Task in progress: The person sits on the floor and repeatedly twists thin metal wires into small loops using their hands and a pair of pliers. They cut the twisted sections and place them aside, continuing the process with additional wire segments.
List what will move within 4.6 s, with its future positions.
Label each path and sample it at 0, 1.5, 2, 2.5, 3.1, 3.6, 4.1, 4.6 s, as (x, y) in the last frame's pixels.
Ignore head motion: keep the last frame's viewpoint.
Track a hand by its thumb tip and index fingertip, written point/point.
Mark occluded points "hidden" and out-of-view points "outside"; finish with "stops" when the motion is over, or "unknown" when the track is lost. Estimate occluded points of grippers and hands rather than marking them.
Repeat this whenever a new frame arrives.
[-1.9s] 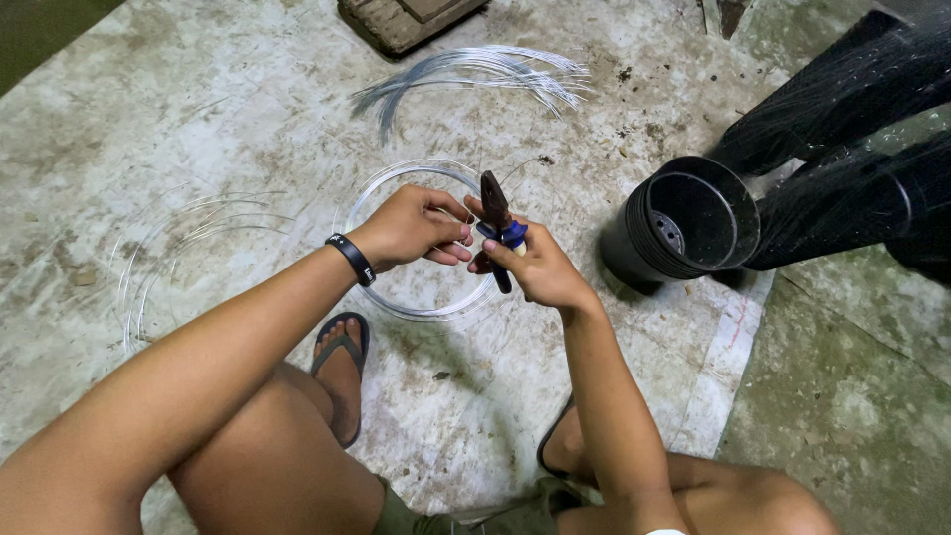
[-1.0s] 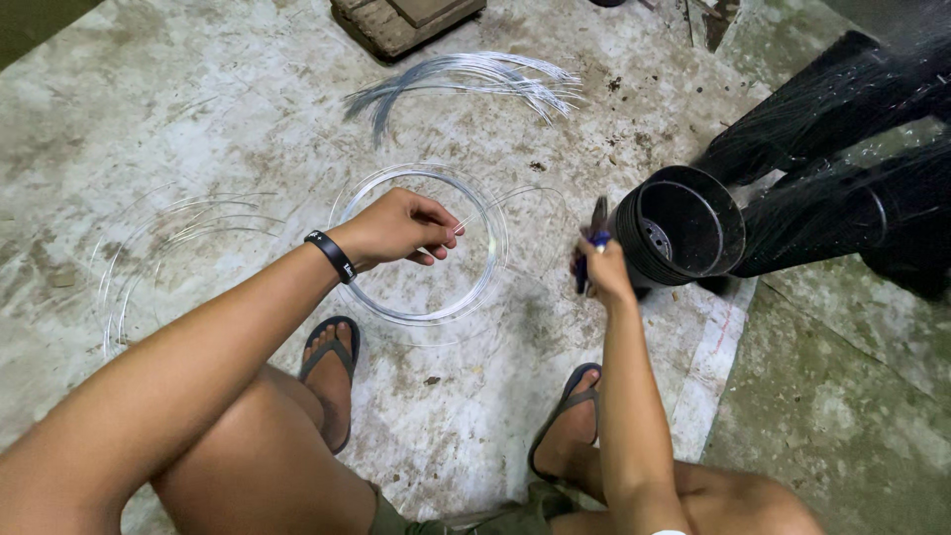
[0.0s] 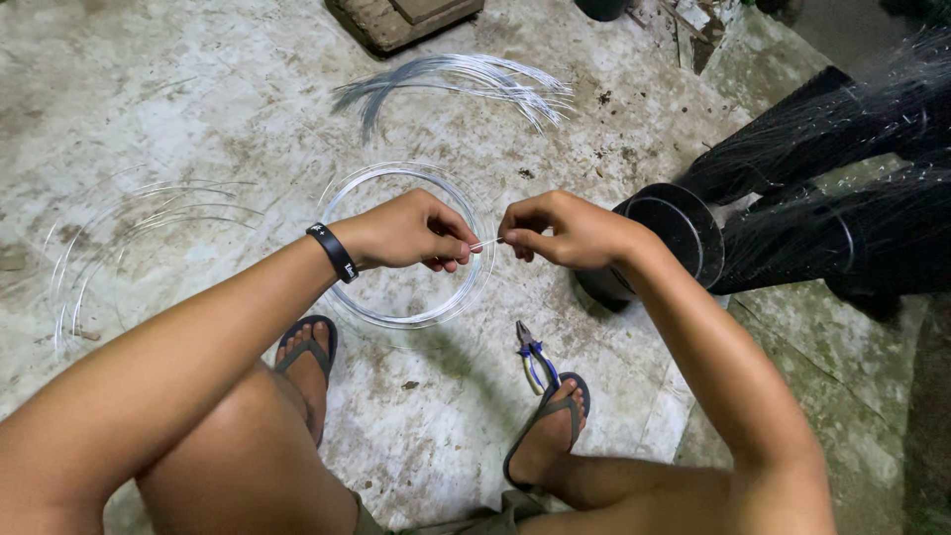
thin silver wire strand: (489, 242) (521, 175) (519, 175) (522, 178) (507, 241) (500, 251) (524, 198) (529, 180)
left hand: (465, 251)/(474, 252) (500, 156)/(491, 136) (499, 155)/(493, 134) (504, 161)/(497, 151) (498, 238)/(497, 238) (492, 262)/(492, 250) (512, 190)/(499, 168) (517, 171)/(506, 155)
right hand: (505, 239)/(505, 243) (540, 195)/(520, 174) (538, 202)/(521, 178) (532, 200)/(525, 183) (521, 243)/(521, 241) (513, 260)/(513, 253) (532, 199)/(535, 205) (536, 181)/(535, 188)

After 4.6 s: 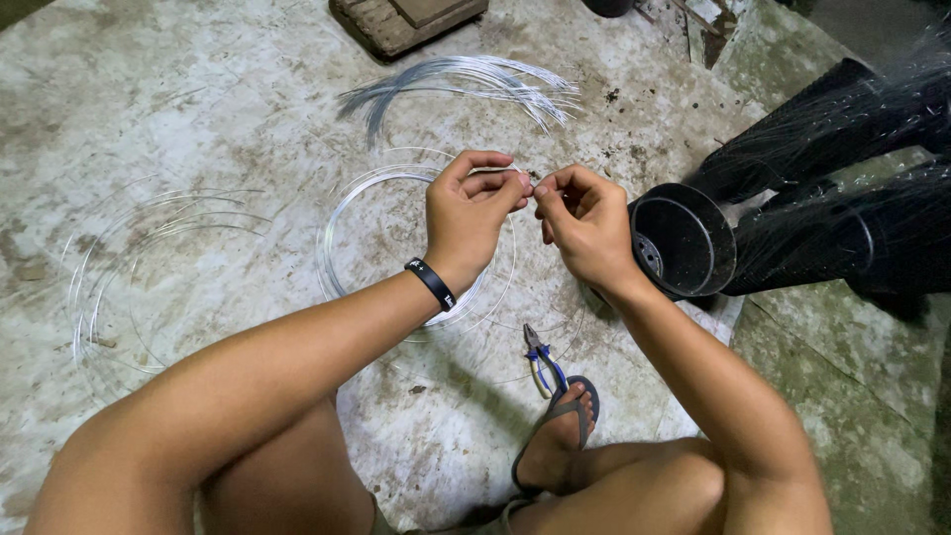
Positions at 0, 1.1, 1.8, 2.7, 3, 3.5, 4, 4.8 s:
thin silver wire strand: (532, 187) (528, 184) (530, 184) (528, 178) (529, 176) (504, 158) (489, 154) (509, 219)
left hand: (519, 179)/(508, 163) (514, 177)/(509, 171) (518, 175)/(507, 156) (513, 165)/(508, 156) (514, 162)/(508, 154) (453, 119)/(445, 111) (426, 115)/(416, 109) (494, 211)/(489, 199)
right hand: (539, 188)/(538, 196) (533, 195)/(528, 189) (536, 195)/(530, 187) (540, 189)/(533, 188) (543, 188)/(535, 190) (543, 206)/(531, 210) (538, 207)/(528, 215) (524, 230)/(520, 241)

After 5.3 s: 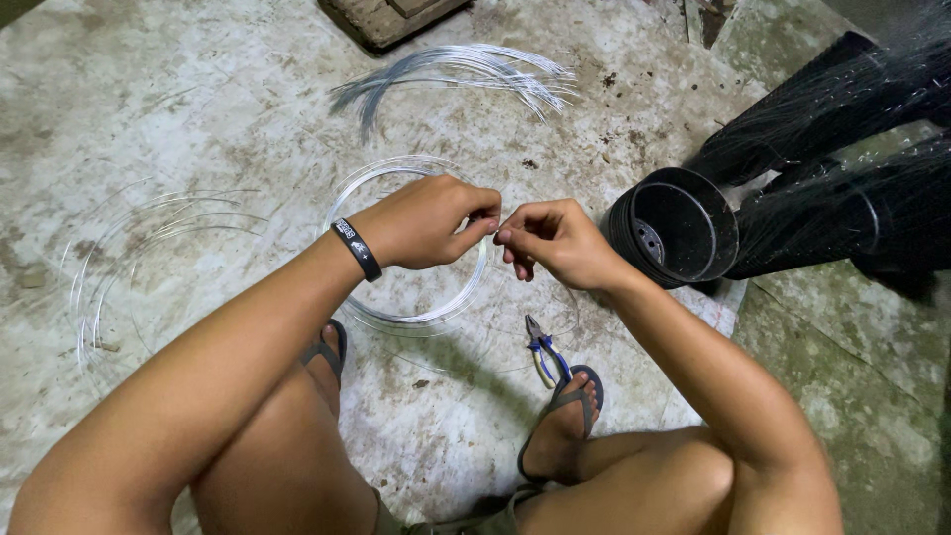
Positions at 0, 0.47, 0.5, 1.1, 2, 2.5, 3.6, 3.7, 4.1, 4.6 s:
thin silver wire strand: (498, 227) (489, 199) (489, 199) (498, 221) (486, 221) (493, 240) (492, 236) (491, 235) (490, 221) (486, 225)
left hand: (490, 225)/(484, 225) (453, 185)/(448, 185) (453, 186)/(448, 186) (485, 219)/(475, 219) (457, 210)/(448, 214) (485, 243)/(476, 244) (483, 237)/(476, 241) (482, 236)/(476, 241) (468, 212)/(455, 217) (462, 216)/(454, 219)
right hand: (505, 236)/(504, 248) (535, 223)/(525, 230) (534, 223)/(525, 231) (509, 230)/(505, 243) (520, 236)/(515, 246) (497, 245)/(495, 257) (496, 245)/(491, 254) (497, 244)/(491, 254) (514, 234)/(506, 242) (509, 237)/(503, 245)

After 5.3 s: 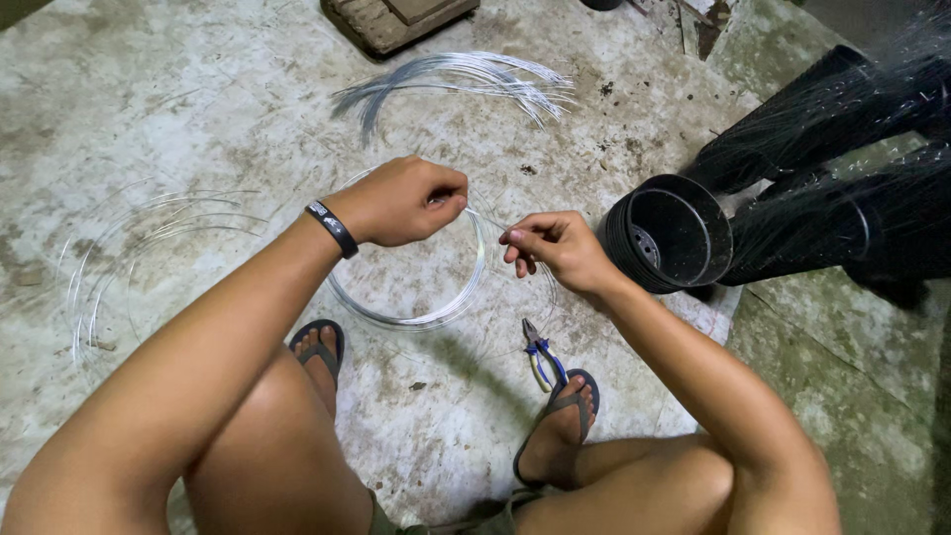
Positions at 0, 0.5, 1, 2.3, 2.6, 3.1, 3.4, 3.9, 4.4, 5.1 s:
thin silver wire strand: (486, 218) (485, 236) (484, 228) (480, 220) (484, 232) (482, 233) (483, 223) (486, 241) (485, 235) (484, 243)
left hand: (461, 206)/(449, 211) (471, 229)/(463, 234) (470, 220)/(460, 225) (453, 207)/(440, 212) (465, 224)/(456, 227) (469, 225)/(455, 230) (455, 211)/(437, 215) (477, 239)/(471, 244) (463, 223)/(449, 227) (468, 233)/(458, 236)
right hand: (514, 235)/(504, 244) (498, 243)/(493, 253) (503, 237)/(495, 246) (512, 237)/(504, 246) (502, 241)/(496, 250) (500, 238)/(491, 247) (511, 239)/(503, 248) (493, 247)/(487, 257) (506, 246)/(498, 255) (500, 249)/(493, 259)

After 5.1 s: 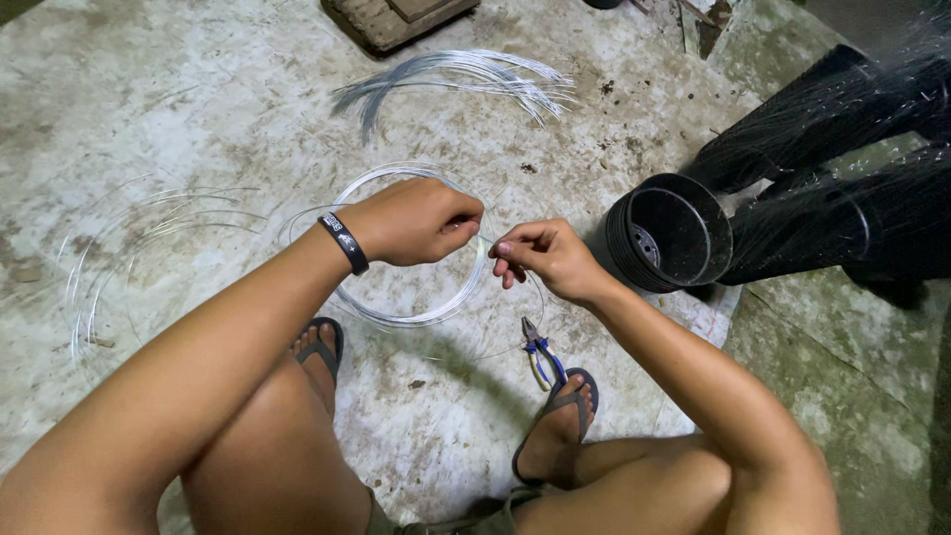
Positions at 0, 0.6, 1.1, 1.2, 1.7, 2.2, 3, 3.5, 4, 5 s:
blue-handled pliers: (536, 346) (536, 346) (536, 346) (536, 346) (536, 346) (536, 346) (544, 318) (474, 292) (458, 291) (468, 288)
thin silver wire strand: (486, 241) (483, 254) (480, 258) (480, 257) (478, 264) (480, 265) (459, 262) (443, 234) (442, 234) (454, 243)
left hand: (470, 231)/(460, 234) (473, 248)/(464, 251) (472, 254)/(458, 257) (472, 253)/(459, 255) (475, 259)/(468, 260) (470, 256)/(459, 258) (440, 253)/(433, 258) (429, 225)/(424, 230) (430, 226)/(426, 231) (447, 242)/(439, 248)
right hand: (502, 247)/(495, 257) (491, 257)/(486, 269) (489, 261)/(484, 275) (491, 262)/(484, 274) (485, 268)/(480, 277) (516, 245)/(505, 258) (530, 311)/(536, 319) (480, 308)/(457, 299) (456, 309)/(438, 291) (470, 300)/(449, 287)

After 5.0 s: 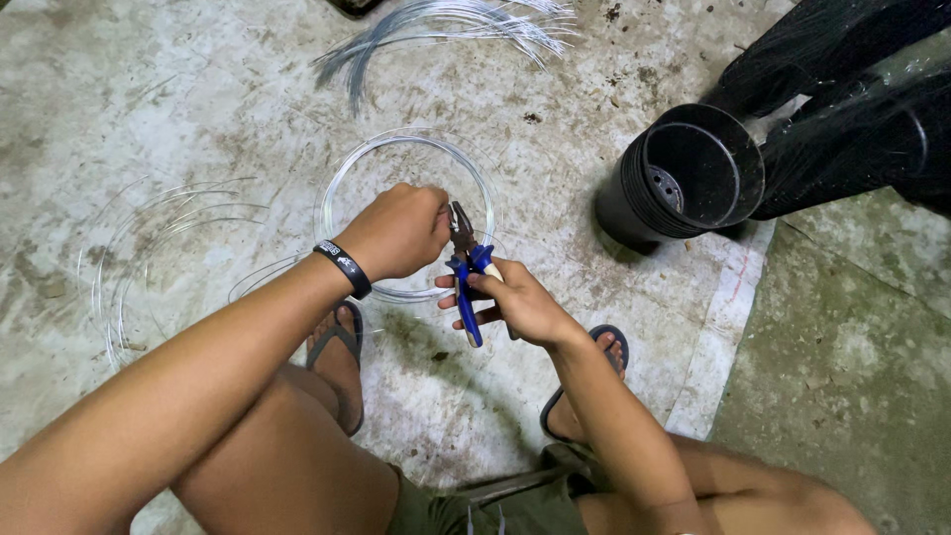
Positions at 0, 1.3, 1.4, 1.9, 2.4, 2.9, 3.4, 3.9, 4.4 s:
blue-handled pliers: (468, 265) (467, 258) (469, 255) (470, 248) (465, 248) (444, 253) (432, 248) stops
thin silver wire strand: (450, 217) (452, 218) (454, 217) (459, 213) (431, 173) (448, 212) (443, 204) (441, 205) (435, 202)
left hand: (443, 216)/(436, 224) (446, 218)/(438, 220) (448, 217)/(439, 218) (454, 212)/(444, 213) (429, 177)/(421, 168) (433, 199)/(430, 204) (431, 214)/(426, 218) (432, 215)/(433, 205) (427, 209)/(426, 212)
right hand: (475, 274)/(452, 262) (462, 263)/(453, 274) (467, 256)/(455, 270) (474, 247)/(455, 256) (456, 255)/(451, 266) (430, 265)/(436, 263) (420, 257)/(431, 253) (427, 259)/(436, 250) (430, 266)/(442, 233)

